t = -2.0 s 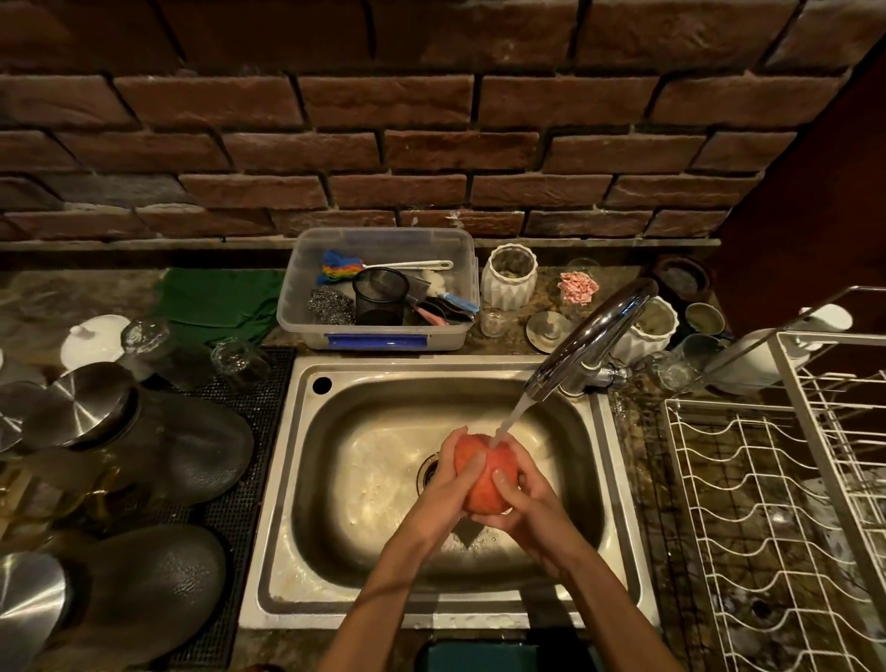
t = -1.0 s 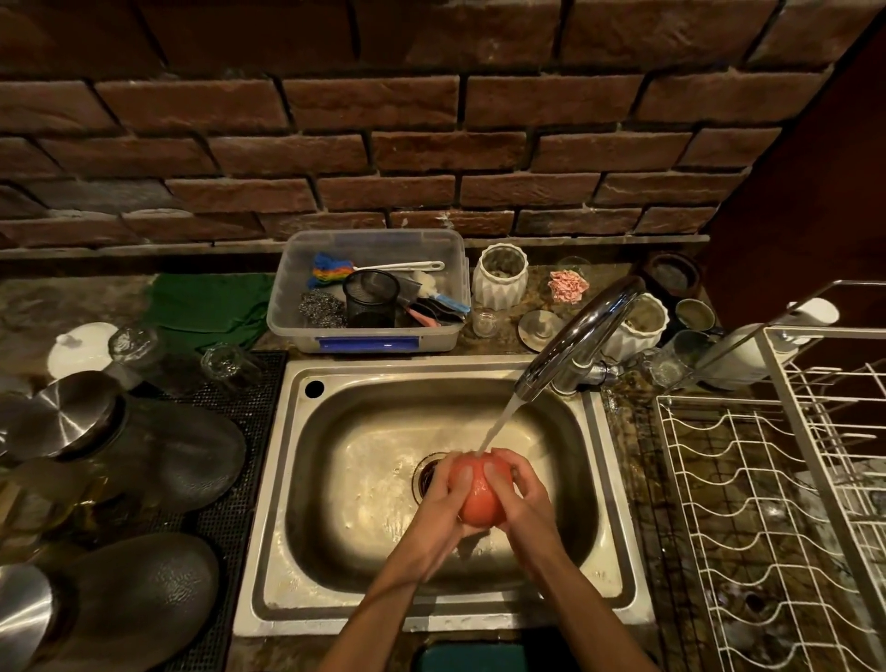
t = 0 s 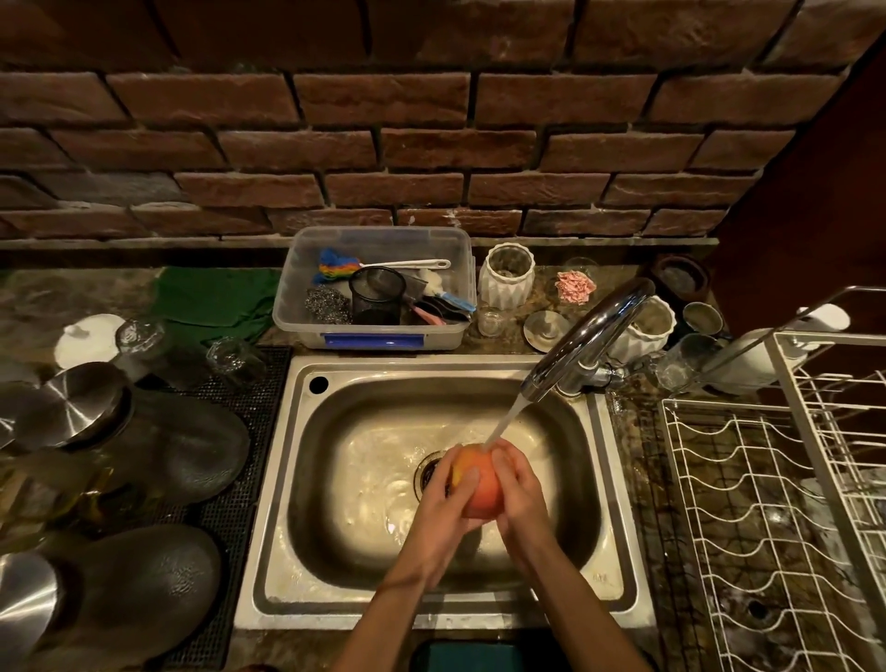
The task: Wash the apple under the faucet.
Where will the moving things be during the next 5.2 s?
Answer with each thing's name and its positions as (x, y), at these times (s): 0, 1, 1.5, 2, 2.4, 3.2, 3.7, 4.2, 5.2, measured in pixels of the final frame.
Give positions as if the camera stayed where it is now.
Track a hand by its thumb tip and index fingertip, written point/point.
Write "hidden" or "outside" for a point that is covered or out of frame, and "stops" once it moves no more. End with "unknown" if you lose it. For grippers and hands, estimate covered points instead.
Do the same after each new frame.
left hand: (483, 471)/(470, 444) (483, 460)/(479, 444) (461, 459)/(465, 446) (488, 475)/(462, 441) (490, 476)/(483, 441) (484, 476)/(476, 457) (471, 461)/(466, 439) (479, 453)/(492, 441) (466, 455)/(466, 440)
right hand: (492, 450)/(486, 438) (491, 460)/(492, 443) (481, 469)/(482, 452) (496, 456)/(492, 439) (491, 461)/(488, 441) (504, 470)/(500, 447) (483, 501)/(489, 473) (498, 461)/(491, 452) (489, 456)/(481, 442)

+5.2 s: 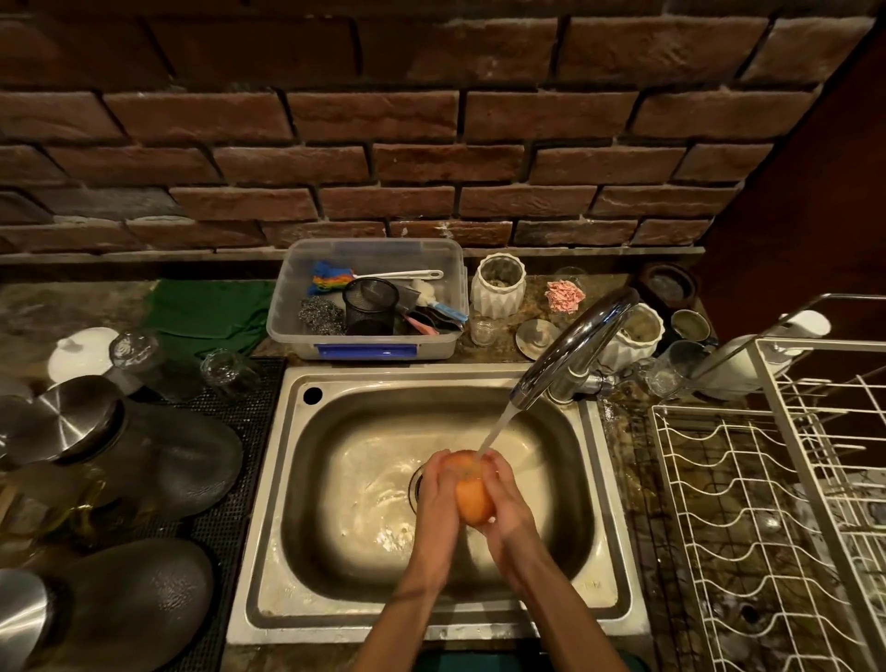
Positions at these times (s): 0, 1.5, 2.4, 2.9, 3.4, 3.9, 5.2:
red-yellow apple: (471, 486) (479, 594) outside outside outside stops
red-yellow apple: hidden outside outside outside outside outside (484, 476)
left hand: (458, 464)/(459, 449) (487, 642)/(473, 586) outside outside outside outside (483, 469)/(473, 440)
right hand: (482, 465)/(474, 451) (492, 656)/(500, 601) outside outside outside outside (501, 473)/(495, 444)

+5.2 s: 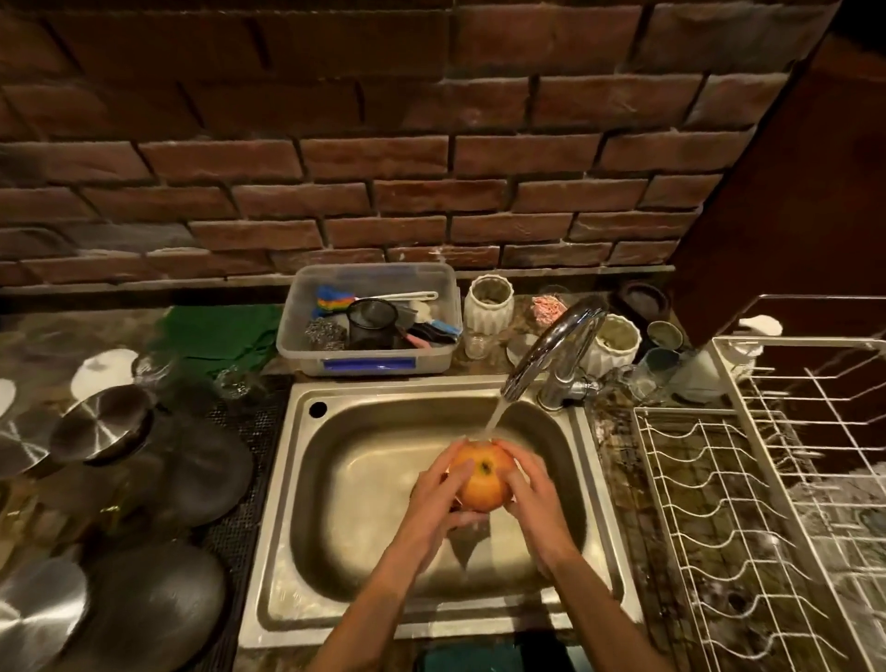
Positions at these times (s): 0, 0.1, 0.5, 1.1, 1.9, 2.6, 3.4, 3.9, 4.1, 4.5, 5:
red-yellow apple: (482, 475) (478, 470) (471, 476) (474, 489) (471, 491) (464, 486) (471, 488) (457, 491) (459, 486) (471, 485) (476, 497)
left hand: (480, 465)/(471, 441) (477, 462)/(466, 439) (472, 463)/(459, 441) (461, 453)/(471, 459) (452, 452)/(460, 460) (473, 464)/(468, 450) (459, 454)/(468, 456) (430, 457)/(440, 466) (433, 454)/(451, 469) (443, 455)/(456, 457) (463, 464)/(470, 459)
right hand: (497, 468)/(491, 443) (493, 460)/(488, 437) (482, 447)/(475, 440) (477, 477)/(477, 455) (465, 473)/(470, 449) (475, 458)/(460, 455) (470, 458)/(470, 448) (456, 483)/(460, 451) (459, 482)/(462, 448) (490, 453)/(469, 450) (480, 471)/(480, 453)

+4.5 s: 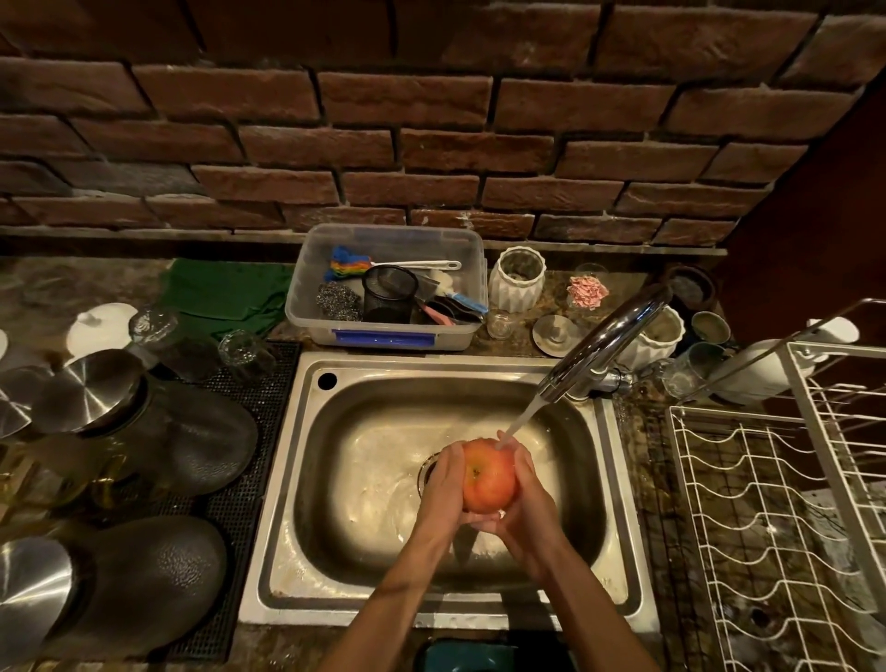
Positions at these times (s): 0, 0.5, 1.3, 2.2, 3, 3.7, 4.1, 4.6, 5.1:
left hand: (460, 444)/(473, 445) (483, 456)/(489, 450) (469, 439)/(489, 467) (478, 435)/(487, 435) (490, 450)/(491, 435) (476, 445)/(498, 462) (470, 428)/(482, 428) (478, 433)/(491, 429) (476, 446)/(490, 453)
right hand: (513, 446)/(489, 441) (500, 465)/(501, 445) (484, 476)/(487, 434) (501, 464)/(505, 438) (509, 455)/(490, 460) (484, 482)/(508, 444) (488, 444)/(502, 432) (509, 453)/(496, 450) (489, 479)/(500, 447)

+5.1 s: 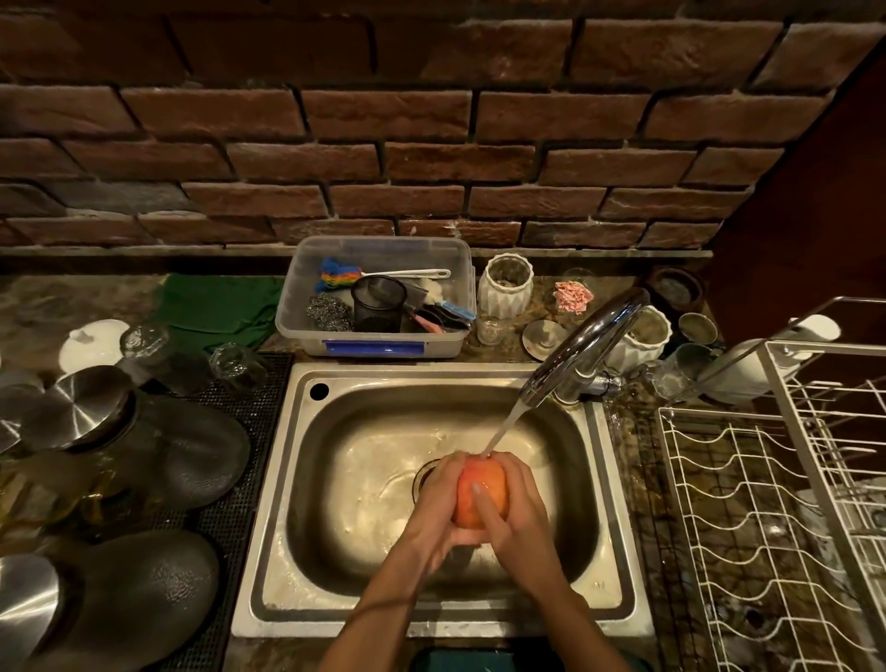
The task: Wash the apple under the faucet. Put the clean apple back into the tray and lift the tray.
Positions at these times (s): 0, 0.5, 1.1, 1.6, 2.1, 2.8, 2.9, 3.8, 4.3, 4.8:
red-yellow apple: (479, 490) (487, 478) (481, 482) (477, 492) (472, 492) (462, 489) (462, 488) (462, 480) (471, 493) (479, 518)
left hand: (465, 452)/(479, 459) (480, 451)/(488, 425) (463, 450)/(481, 462) (470, 445)/(479, 446) (471, 467)/(466, 444) (468, 485)/(452, 451) (466, 484)/(448, 450) (466, 478)/(450, 446) (477, 510)/(460, 460) (488, 572)/(470, 487)
right hand: (478, 485)/(488, 453) (503, 451)/(483, 449) (498, 454)/(499, 433) (483, 474)/(489, 449) (491, 457)/(484, 459) (518, 460)/(515, 449) (537, 451)/(538, 436) (591, 420)/(627, 383) (480, 495)/(477, 461) (495, 559)/(491, 486)

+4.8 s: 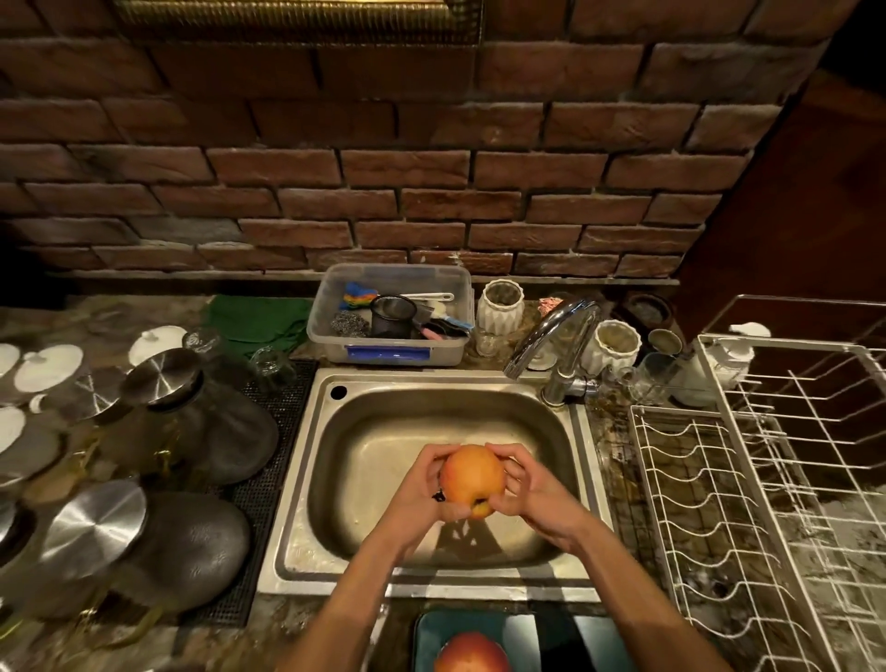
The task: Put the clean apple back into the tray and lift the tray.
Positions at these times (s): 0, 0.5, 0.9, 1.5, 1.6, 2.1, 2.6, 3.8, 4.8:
red-yellow apple: (472, 481) (497, 502) (550, 558) outside outside outside stops
dark teal tray: (523, 646) (523, 646) (523, 646) (523, 646) (523, 646) (523, 646) (523, 646) (515, 663) (505, 647)
left hand: (478, 520)/(465, 454) (499, 516)/(483, 471) (552, 549)/(528, 524) outside/(566, 649) outside/(565, 654) outside/(560, 671) outside outside/(419, 663) outside
right hand: (485, 513)/(483, 458) (509, 503)/(512, 475) (566, 553)/(565, 536) outside/(612, 665) outside outside outside outside/(619, 650) outside/(618, 663)

